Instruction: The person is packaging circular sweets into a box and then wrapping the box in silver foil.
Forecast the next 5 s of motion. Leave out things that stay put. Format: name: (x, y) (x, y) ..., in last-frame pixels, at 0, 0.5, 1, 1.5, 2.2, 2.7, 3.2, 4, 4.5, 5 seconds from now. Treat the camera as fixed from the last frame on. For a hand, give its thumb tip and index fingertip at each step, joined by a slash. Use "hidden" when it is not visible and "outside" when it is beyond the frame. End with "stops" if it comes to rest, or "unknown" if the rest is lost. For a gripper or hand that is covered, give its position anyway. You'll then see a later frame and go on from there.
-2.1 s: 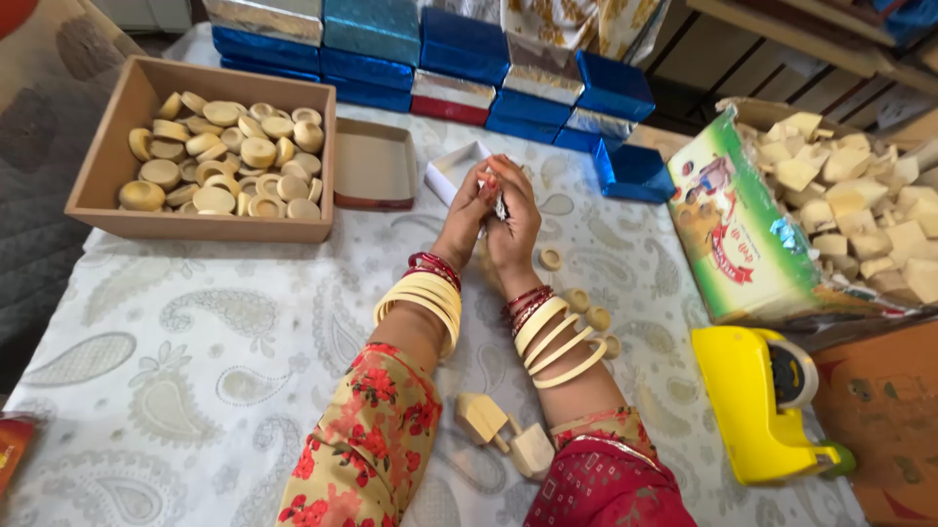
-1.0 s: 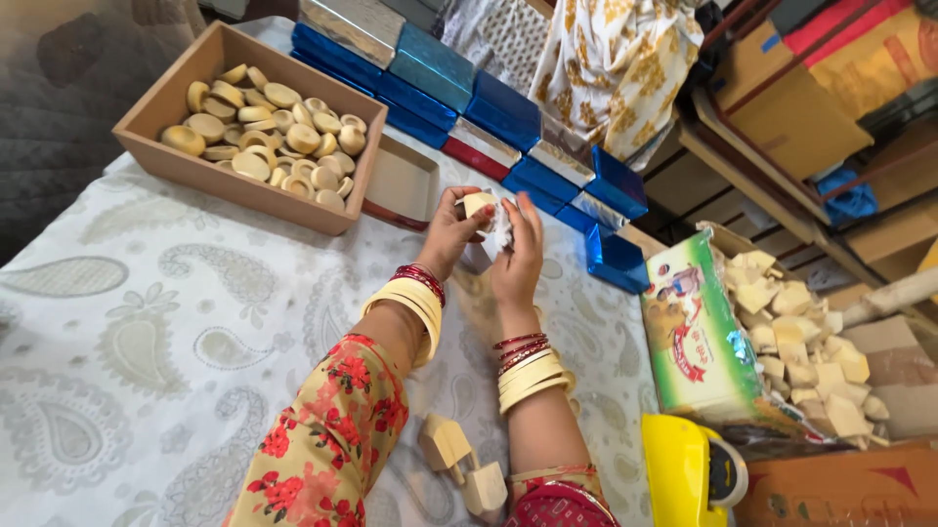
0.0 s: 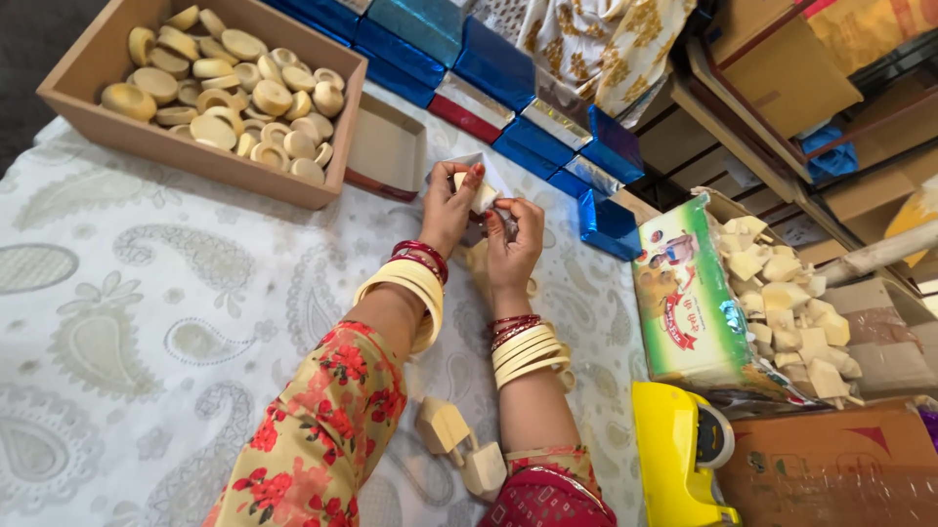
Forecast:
wooden spinning top: (466, 184) (482, 188) (467, 203) (483, 195) (489, 198) (486, 195) (476, 187) (483, 173) (484, 194) hidden
small white wiping cloth: (487, 201) (491, 211) (481, 233) (507, 226) (509, 215) (511, 212) (510, 212) (503, 197) (508, 215) (504, 201)
left hand: (478, 169)/(470, 173) (482, 178)/(480, 173) (469, 176)/(472, 175) (472, 179)/(468, 171) (482, 189)/(478, 173) (478, 190)/(481, 168) (471, 177)/(470, 166) (475, 173)/(477, 150) (470, 211)/(487, 174) (489, 218)/(496, 170)
right hand: (488, 210)/(501, 202) (486, 220)/(488, 212) (475, 229)/(475, 223) (501, 222)/(511, 219) (506, 214)/(513, 206) (505, 211)/(514, 199) (510, 209)/(518, 198) (496, 212)/(499, 208) (503, 212)/(511, 201) (497, 212)/(499, 202)

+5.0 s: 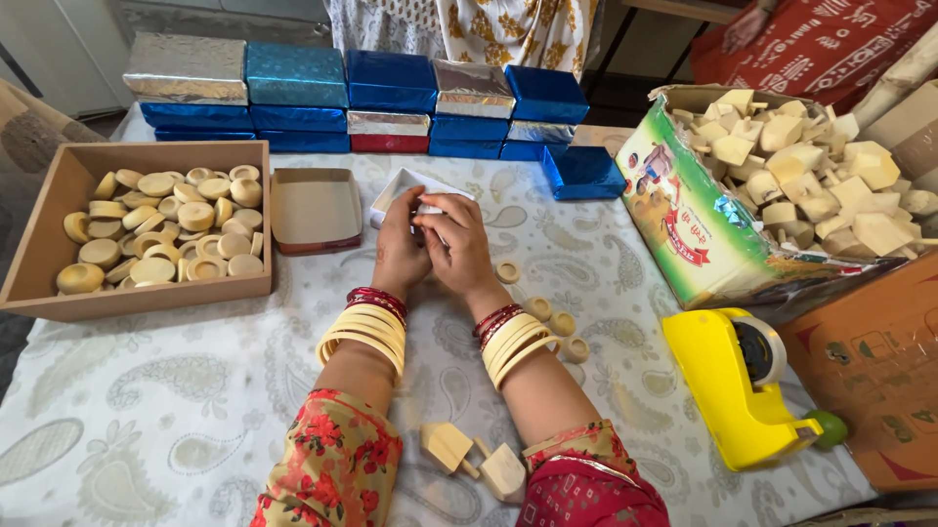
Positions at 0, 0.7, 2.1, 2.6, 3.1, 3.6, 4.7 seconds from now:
small white wiping cloth: (427, 214) (441, 215) (435, 205) (422, 223) (426, 219) (427, 214) (448, 230)
left hand: (437, 230)/(420, 186) (437, 228)/(424, 185) (416, 195)/(423, 175) (395, 193)/(401, 172) (420, 203)/(427, 186) (416, 212)/(423, 182) (408, 202)/(408, 181)
right hand: (426, 226)/(420, 217) (443, 215)/(428, 208) (435, 213)/(435, 192) (423, 224)/(418, 207) (414, 228)/(417, 188) (422, 223)/(423, 187) (457, 227)/(438, 206)

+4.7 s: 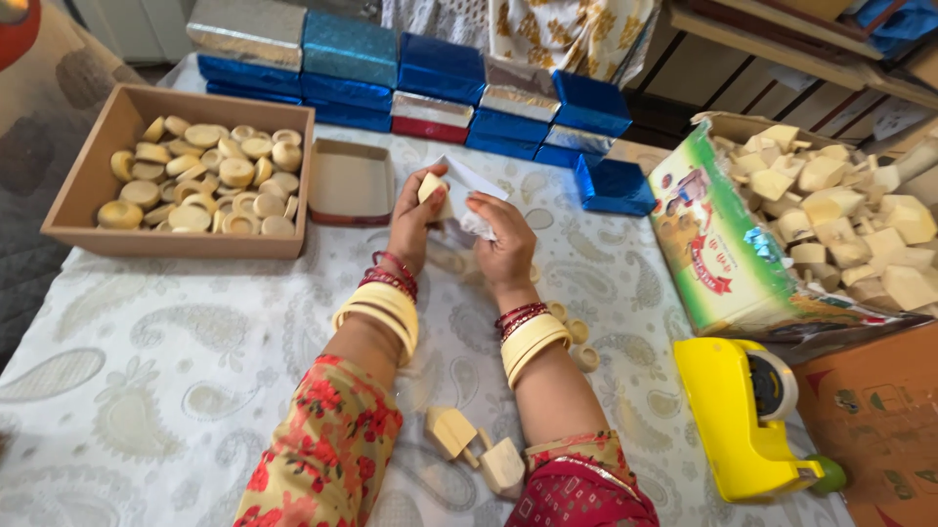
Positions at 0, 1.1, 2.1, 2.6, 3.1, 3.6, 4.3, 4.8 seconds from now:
wooden spinning top: (434, 193) hidden (483, 203) stops
wooden spinning top: (451, 432) (451, 432) (451, 432) (497, 341) (449, 249) (433, 224) (428, 219) (419, 219)
small white wiping cloth: (476, 222) (543, 218) (543, 222) (538, 225) (506, 227) (466, 231) (468, 224) (461, 224)
left hand: (440, 189)/(443, 169) (467, 233)/(494, 216) (492, 436)/(524, 381) (500, 351)/(512, 316) (453, 262)/(452, 228) (444, 242)/(439, 208) (434, 222)/(430, 200) (432, 219)/(435, 205)
right hand: (485, 221)/(472, 198) (535, 219)/(538, 202) (544, 216)/(546, 204) (538, 218)/(540, 207) (500, 223)/(496, 213) (461, 219)/(461, 203) (463, 223)/(462, 208) (457, 222)/(456, 210)

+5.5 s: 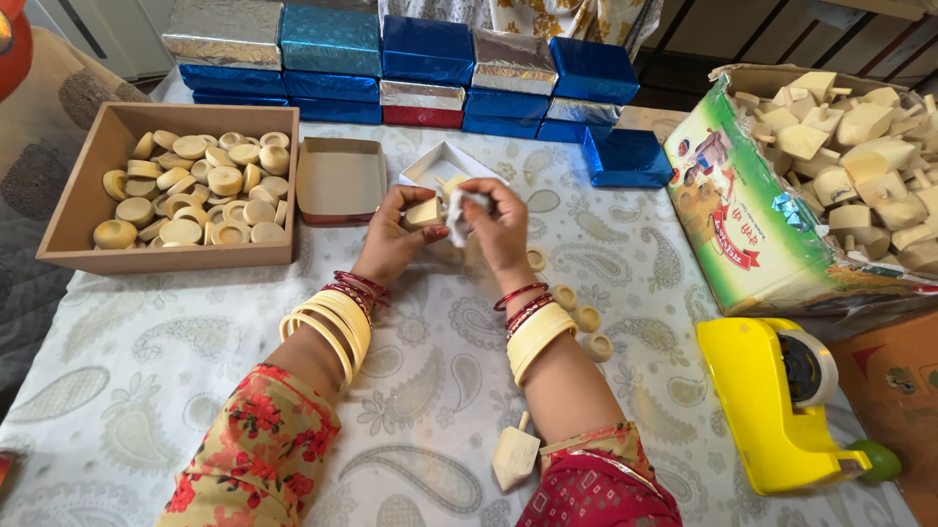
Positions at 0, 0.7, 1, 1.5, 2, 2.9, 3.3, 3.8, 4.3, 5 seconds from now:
wooden spinning top: (425, 214) (404, 197) (402, 207) (405, 205) (421, 203) (421, 194) (434, 209) (419, 205) (426, 208) (418, 198)
small white wiping cloth: (463, 214) (427, 217) (427, 224) (423, 230) (441, 210) (445, 221) (474, 193) (452, 226) (436, 211) (438, 229)
left hand: (441, 230)/(432, 197) (388, 193)/(417, 190) (382, 193)/(399, 185) (377, 196)/(402, 187) (409, 198)/(418, 178) (410, 199)/(425, 181) (433, 218)/(433, 188) (415, 203)/(422, 193) (437, 228)/(436, 195) (418, 205)/(422, 183)
right hand: (464, 200)/(460, 190) (423, 235)/(413, 210) (424, 230)/(420, 218) (419, 239)/(405, 216) (422, 229)/(423, 181) (451, 226)/(425, 189) (462, 197)/(470, 171) (456, 226)/(436, 196) (428, 219)/(423, 182) (418, 234)/(421, 205)

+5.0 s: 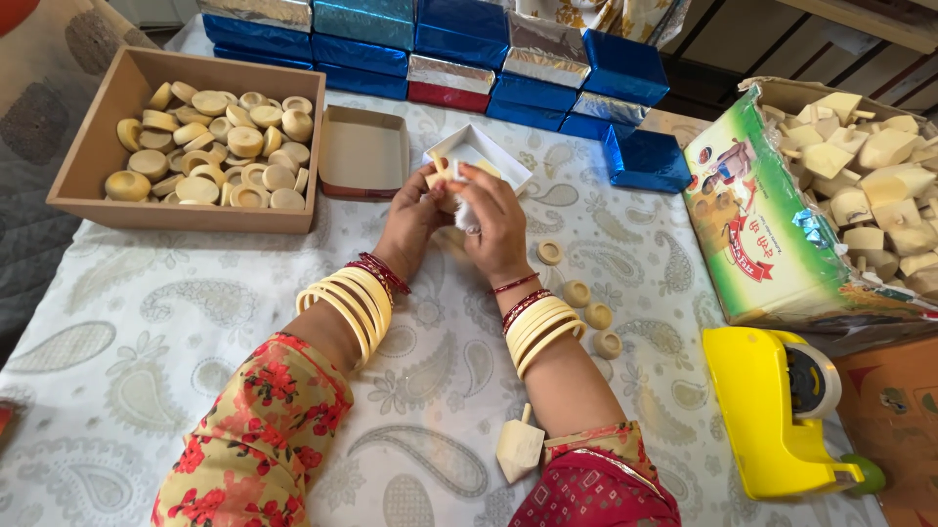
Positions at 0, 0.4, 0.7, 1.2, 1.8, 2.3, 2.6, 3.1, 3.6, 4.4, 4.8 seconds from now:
wooden spinning top: (487, 168) (487, 168) (487, 168) (487, 168) (487, 168) (487, 168) (472, 199) (463, 204) (484, 193) (486, 195) (490, 199)
wooden spinning top: (443, 176) (453, 198) (452, 198) (459, 202) (452, 196) (424, 166) (424, 163) (437, 177) (436, 189) stops
small white wiping cloth: (465, 209) (476, 207) (478, 204) (492, 202) (474, 196) (482, 201) (469, 238) (475, 209) (495, 199) (494, 207) (542, 192)
small open white box: (479, 161) (479, 161) (479, 161) (479, 161) (479, 161) (481, 163) (469, 199) (467, 208) (466, 207) (473, 207) (463, 197)
left hand: (442, 184)/(447, 161) (465, 210)/(461, 171) (457, 217)/(456, 173) (460, 222)/(462, 181) (445, 214)/(452, 175) (435, 183)/(408, 151) (432, 178)/(405, 145) (445, 192)/(423, 159) (446, 196)/(426, 169) (462, 202)/(451, 191) (494, 256)/(500, 248)
right hand: (442, 213)/(451, 183) (478, 207)/(462, 172) (482, 209)/(468, 172) (488, 201)/(488, 175) (483, 206)/(473, 169) (481, 208)/(483, 179) (465, 239)/(459, 224) (456, 216)/(482, 190) (483, 208)/(500, 174) (491, 215)/(483, 185) (525, 180)/(530, 172)

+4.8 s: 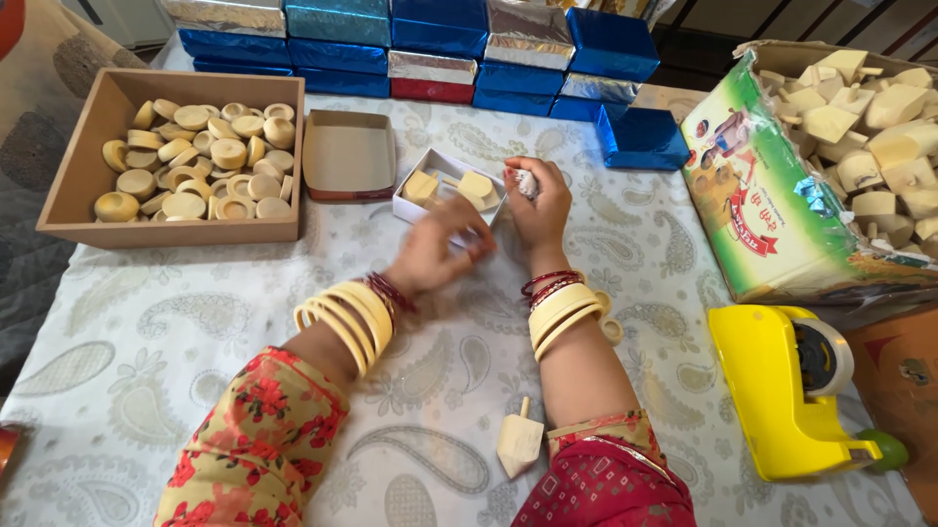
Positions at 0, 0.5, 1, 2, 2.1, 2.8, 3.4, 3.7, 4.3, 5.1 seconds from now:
pale wooden spinning top: (519, 442) (515, 468) (476, 250) (466, 209) (472, 210) (467, 214) (448, 212) (443, 210) (444, 209) hidden
small white wiping cloth: (525, 181) (527, 189) (523, 191) (452, 190) (461, 188) (460, 189) (464, 206) (465, 201) (446, 196) (426, 189)
left hand: (479, 250)/(485, 242) (475, 500)/(527, 453) (487, 296)/(472, 242) (451, 230)/(453, 219) (455, 237)/(459, 229) (446, 231)/(452, 222) (436, 207)/(438, 219) (428, 200)/(426, 203) (434, 203)/(423, 210) (410, 180)/(409, 188)
right hand: (507, 171)/(512, 161) (510, 180)/(514, 174) (508, 179)/(511, 173) (467, 185)/(447, 178) (482, 176)/(458, 175) (468, 188)/(461, 189) (459, 184)/(454, 181) (452, 181)/(444, 175) (458, 176)/(458, 182) (411, 206)/(400, 163)

